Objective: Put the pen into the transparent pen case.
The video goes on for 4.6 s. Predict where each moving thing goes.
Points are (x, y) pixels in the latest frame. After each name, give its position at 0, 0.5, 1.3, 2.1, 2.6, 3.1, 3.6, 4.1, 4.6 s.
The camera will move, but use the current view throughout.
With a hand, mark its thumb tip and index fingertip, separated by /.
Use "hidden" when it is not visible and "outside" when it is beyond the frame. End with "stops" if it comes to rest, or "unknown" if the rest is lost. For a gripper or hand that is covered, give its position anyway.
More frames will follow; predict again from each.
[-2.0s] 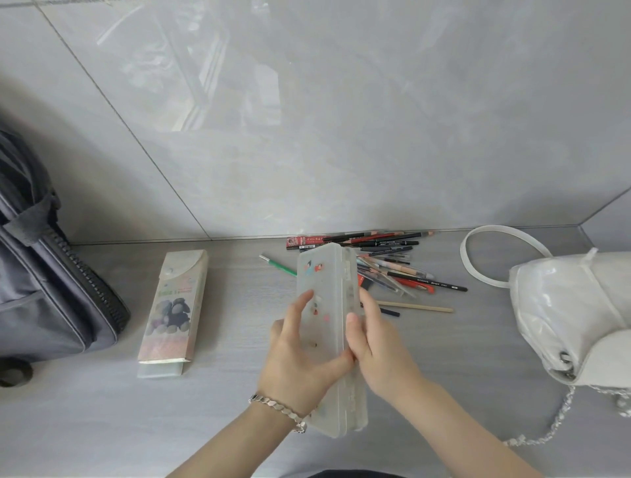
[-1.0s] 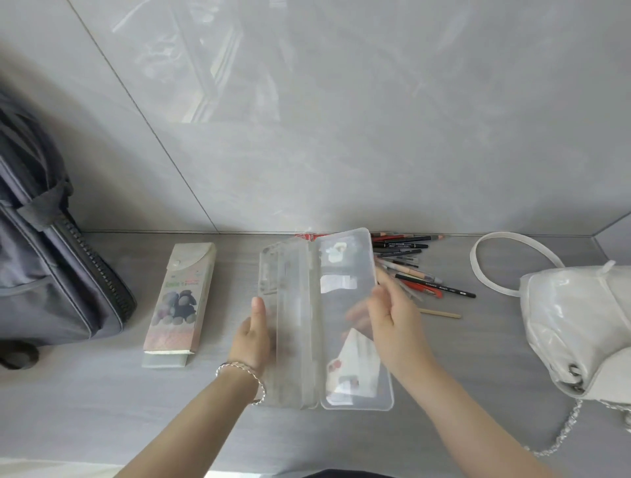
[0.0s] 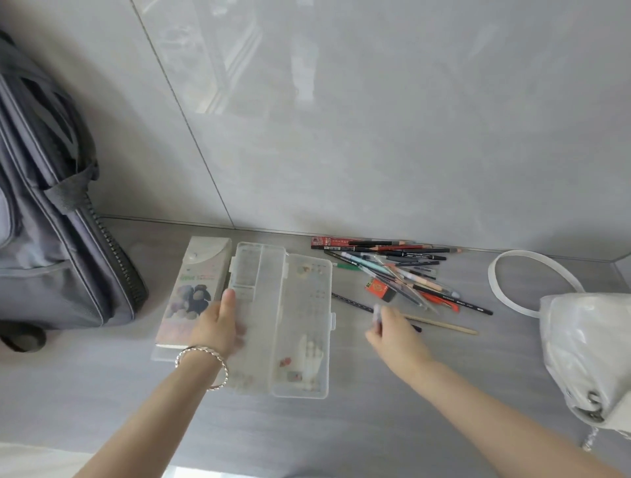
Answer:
transparent pen case: (276, 321) (363, 365) (387, 387) (393, 397) (363, 373) (323, 342) (327, 344) (327, 347) (380, 376)
small pink and purple pen caps: (378, 315) (363, 293) (392, 308) (372, 313) (349, 302) (304, 281) (307, 284) (301, 287) (361, 310)
orange and black eraser: (381, 290) (381, 290) (381, 290) (381, 290) (381, 290) (376, 284) (379, 296) (401, 273) (383, 281)
left hand: (230, 285)/(240, 317) (329, 312)/(326, 342) (347, 325)/(344, 357) (353, 329)/(349, 363) (324, 319)/(326, 348) (281, 300)/(289, 325) (284, 303)/(292, 328) (281, 307)/(293, 332) (340, 320)/(341, 350)
right hand: (376, 324)/(376, 328) (353, 293)/(350, 310) (399, 282)/(394, 305) (373, 295)/(376, 298) (375, 296)/(369, 294) (373, 284)/(375, 270) (370, 304)/(381, 282) (389, 275)/(394, 265) (365, 273)/(363, 289)

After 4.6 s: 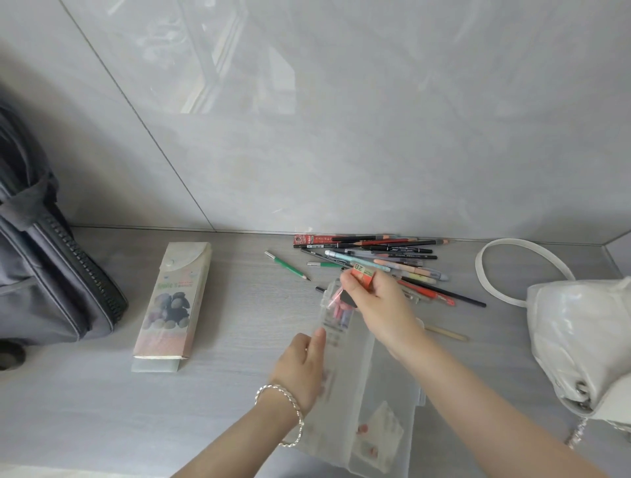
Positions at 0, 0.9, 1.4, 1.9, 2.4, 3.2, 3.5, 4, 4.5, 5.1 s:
transparent pen case: (360, 379) (358, 373) (358, 371) (359, 370) (320, 338) (308, 328) (310, 308) (327, 336) (346, 348) (319, 327)
small pink and purple pen caps: (340, 311) (323, 295) (321, 297) (328, 295) (289, 279) (256, 288) (255, 272) (286, 279) (306, 288) (281, 274)
orange and black eraser: (359, 282) (343, 305) (317, 346) (321, 338) (285, 318) (269, 322) (275, 305) (289, 323) (306, 331) (282, 313)
red gel pen: (422, 290) (422, 290) (422, 290) (422, 290) (414, 289) (406, 288) (336, 341) (360, 325) (334, 372) (309, 342)
thin beige pen refill: hidden hidden hidden hidden (394, 291) (365, 269) (303, 299) (326, 341) (344, 380) (317, 339)
peach pen with pale blue tip: (406, 268) (406, 268) (406, 268) (406, 268) (406, 268) (406, 268) (406, 268) (406, 268) (406, 268) (390, 262)
left hand: (318, 324)/(321, 354) (301, 319)/(313, 342) (291, 315)/(313, 334) (304, 316)/(319, 336) (270, 301)/(285, 321) (252, 313)/(268, 322) (253, 298)/(265, 301) (273, 310)/(283, 315) (288, 314)/(307, 334) (265, 298)/(279, 311)
right hand: (340, 274)/(339, 291) (334, 311)/(325, 292) (315, 361)/(314, 341) (311, 352)/(309, 325) (419, 295)/(419, 286) (404, 306)/(407, 323) (333, 345)/(364, 372) (356, 316)/(353, 305) (313, 336)/(317, 304) (398, 274)/(402, 272)

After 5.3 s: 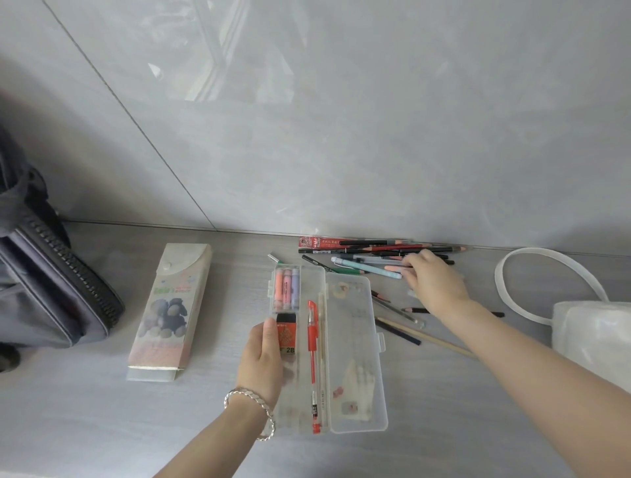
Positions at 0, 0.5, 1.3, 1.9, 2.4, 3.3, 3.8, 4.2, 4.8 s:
transparent pen case: (325, 350) (327, 352) (347, 355) (353, 362) (353, 362) (358, 384) (289, 345) (312, 353) (342, 341)
small pink and purple pen caps: (287, 289) (286, 291) (304, 290) (308, 294) (308, 293) (319, 309) (247, 289) (265, 299) (301, 284)
orange and black eraser: (286, 332) (286, 335) (305, 335) (309, 342) (309, 341) (316, 355) (247, 331) (273, 340) (310, 329)
red gel pen: (314, 366) (314, 371) (339, 375) (341, 388) (341, 396) (338, 410) (270, 364) (300, 374) (336, 362)
peach pen with pale blue tip: (402, 270) (390, 276) (340, 350) (349, 371) (349, 375) (346, 415) (277, 355) (307, 369) (342, 340)
clear gel pen with black ends: (380, 261) (373, 259) (347, 390) (351, 343) (346, 366) (331, 401) (264, 357) (293, 366) (329, 347)
short yellow pen cap: (451, 333) (451, 333) (451, 333) (451, 333) (451, 333) (451, 333) (420, 296) (297, 377) (319, 439)
left hand: (266, 314)/(283, 328) (265, 317)/(281, 332) (283, 316)/(300, 328) (285, 322)/(301, 336) (285, 321)/(302, 333) (296, 336)/(314, 357) (224, 315)/(247, 335) (255, 326)/(271, 336) (295, 318)/(309, 320)
right hand: (402, 266)/(404, 262) (406, 275)/(404, 269) (337, 387)/(327, 392) (343, 341)/(347, 315) (340, 355)/(321, 349) (311, 367)/(331, 307) (423, 296)/(425, 294) (295, 353)/(285, 322) (318, 397)/(308, 371)

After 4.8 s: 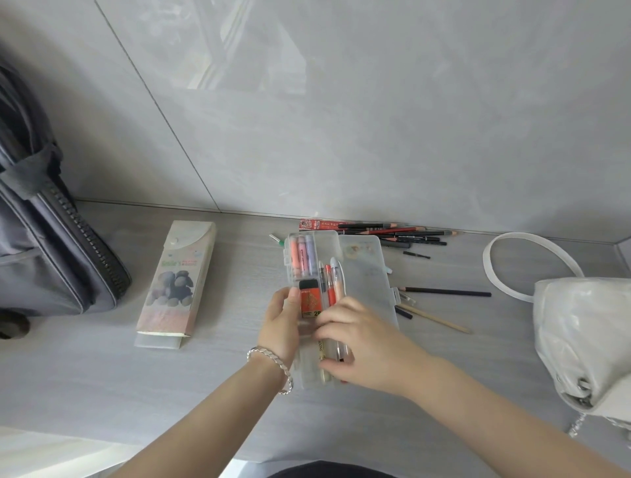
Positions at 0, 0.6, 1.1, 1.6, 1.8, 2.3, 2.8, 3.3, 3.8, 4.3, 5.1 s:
transparent pen case: (340, 307) (316, 301) (310, 291) (277, 292) (284, 299) (305, 298) (328, 296) (339, 296) (341, 297) (338, 294) (333, 321)
small pink and purple pen caps: (303, 255) (284, 248) (279, 240) (242, 242) (249, 249) (258, 250) (288, 247) (293, 247) (291, 247) (291, 237) hidden
orange and black eraser: (311, 297) (283, 287) (276, 277) (243, 279) (250, 286) (268, 287) (304, 286) (311, 288) (310, 285) (305, 283) hidden
red gel pen: (335, 320) (302, 316) (296, 305) (265, 305) (271, 312) (297, 309) (333, 309) (334, 309) (335, 309) (336, 309) hidden
peach pen with pale blue tip: (341, 301) (309, 307) (302, 296) (271, 297) (277, 303) (300, 298) (333, 288) (339, 275) (339, 273) (342, 294) hidden
clear gel pen with black ends: (327, 313) (295, 311) (289, 300) (258, 302) (264, 310) (288, 308) (327, 310) (327, 310) (328, 309) (328, 309) hidden
short yellow pen cap: (322, 363) (286, 339) (283, 320) (255, 324) (259, 333) (286, 336) (328, 342) (326, 344) (324, 346) (322, 349) hidden
small blue-grey pen caps: hidden hidden (398, 234) (410, 236) (395, 251) (382, 250) (351, 287) (331, 342) (324, 337) (309, 346) hidden
left hand: (296, 285)/(309, 289) (267, 271)/(281, 281) (264, 261)/(277, 272) (229, 266)/(248, 279) (235, 272)/(251, 283) (254, 277)/(271, 286) (293, 276)/(301, 284) (300, 278)/(306, 285) (300, 278)/(308, 286) (292, 272)/(304, 277) (320, 290)/(320, 292)
right hand: (317, 355)/(308, 334) (396, 235)/(394, 213) (405, 242)/(399, 233) (408, 239)/(409, 238) (393, 248)/(391, 248) (392, 250)/(389, 249) (325, 295)/(319, 278) (327, 298)/(318, 286) (312, 330)/(316, 281) (361, 294)/(360, 259) (315, 344)/(370, 272)

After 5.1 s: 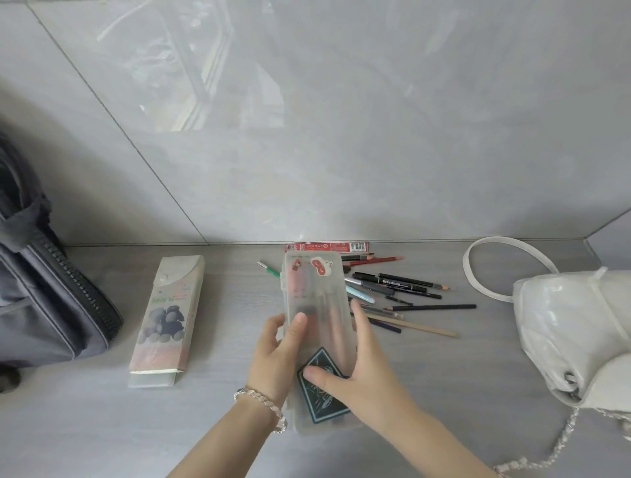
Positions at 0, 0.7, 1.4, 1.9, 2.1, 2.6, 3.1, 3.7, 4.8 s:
transparent pen case: (319, 340) (314, 354) (327, 355) (268, 359) (269, 356) (280, 356) (294, 335) (313, 348) (305, 344)
light blue pen: (355, 293) (355, 293) (345, 287) (338, 284) (336, 281) (334, 279) (295, 340) (321, 364) (308, 353)
clear pen with black refill: (366, 305) (366, 305) (355, 303) (348, 301) (346, 300) (345, 276) (305, 339) (335, 335) (292, 363)
black marker: (390, 282) (390, 282) (390, 282) (390, 282) (390, 282) (390, 282) (390, 282) (390, 282) (379, 277)
left hand: (304, 312)/(306, 313) (312, 306)/(339, 324) (259, 312)/(300, 324) (207, 322)/(211, 338) (199, 321)/(204, 328) (213, 321)/(228, 334) (237, 310)/(260, 324) (258, 311)/(280, 333) (246, 309)/(266, 326)
right hand: (302, 365)/(350, 290) (302, 356)/(311, 316) (381, 307)/(365, 305) (367, 302)/(363, 295) (362, 305)/(359, 293) (349, 286)/(357, 289) (291, 358)/(309, 357) (316, 303)/(307, 351) (391, 276)/(389, 274)

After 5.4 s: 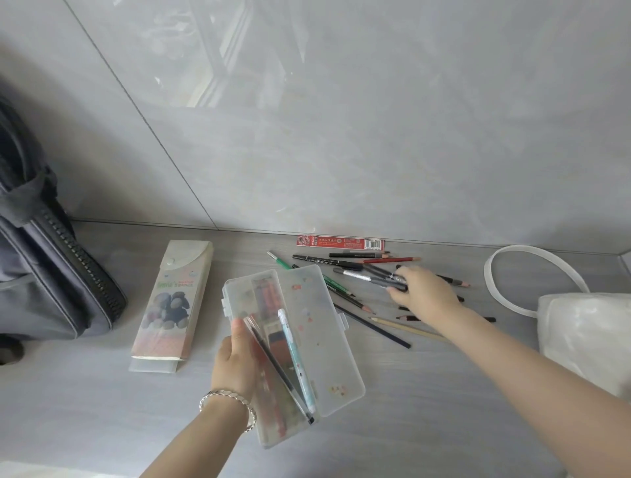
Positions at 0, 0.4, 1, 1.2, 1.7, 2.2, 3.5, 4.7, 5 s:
transparent pen case: (293, 352) (312, 356) (332, 354) (335, 354) (335, 357) (334, 372) (330, 366) (309, 350) (299, 360)
light blue pen: (297, 361) (314, 366) (339, 366) (338, 377) (337, 405) (332, 402) (327, 397) (305, 362) (295, 373)
clear pen with black refill: (280, 370) (296, 374) (329, 370) (339, 388) (330, 400) (325, 402) (304, 373) (297, 363) (286, 375)
pen with dark grey cap: (380, 281) (333, 324) (310, 379) (317, 376) (318, 382) (316, 393) (313, 400) (289, 367) (278, 378)
black marker: (392, 276) (370, 242) (339, 308) (327, 344) (302, 380) (304, 390) (283, 382) (274, 362) (262, 374)
flat red refill pack: (341, 242) (341, 242) (341, 242) (341, 242) (341, 242) (341, 242) (341, 242) (329, 246) (336, 253)
left hand: (232, 313)/(253, 330) (252, 315)/(270, 329) (309, 313)/(301, 335) (282, 304)/(300, 322) (279, 304)/(304, 315) (276, 315)/(295, 334) (276, 310)/(294, 332) (258, 299)/(278, 311) (247, 309)/(267, 321)
right hand: (387, 286)/(395, 283) (330, 284)/(340, 285) (339, 320)/(334, 303) (319, 347)/(320, 343) (303, 325)/(305, 303) (307, 330)/(308, 319) (299, 367)/(293, 337) (363, 248)/(353, 246) (345, 252)/(351, 246)

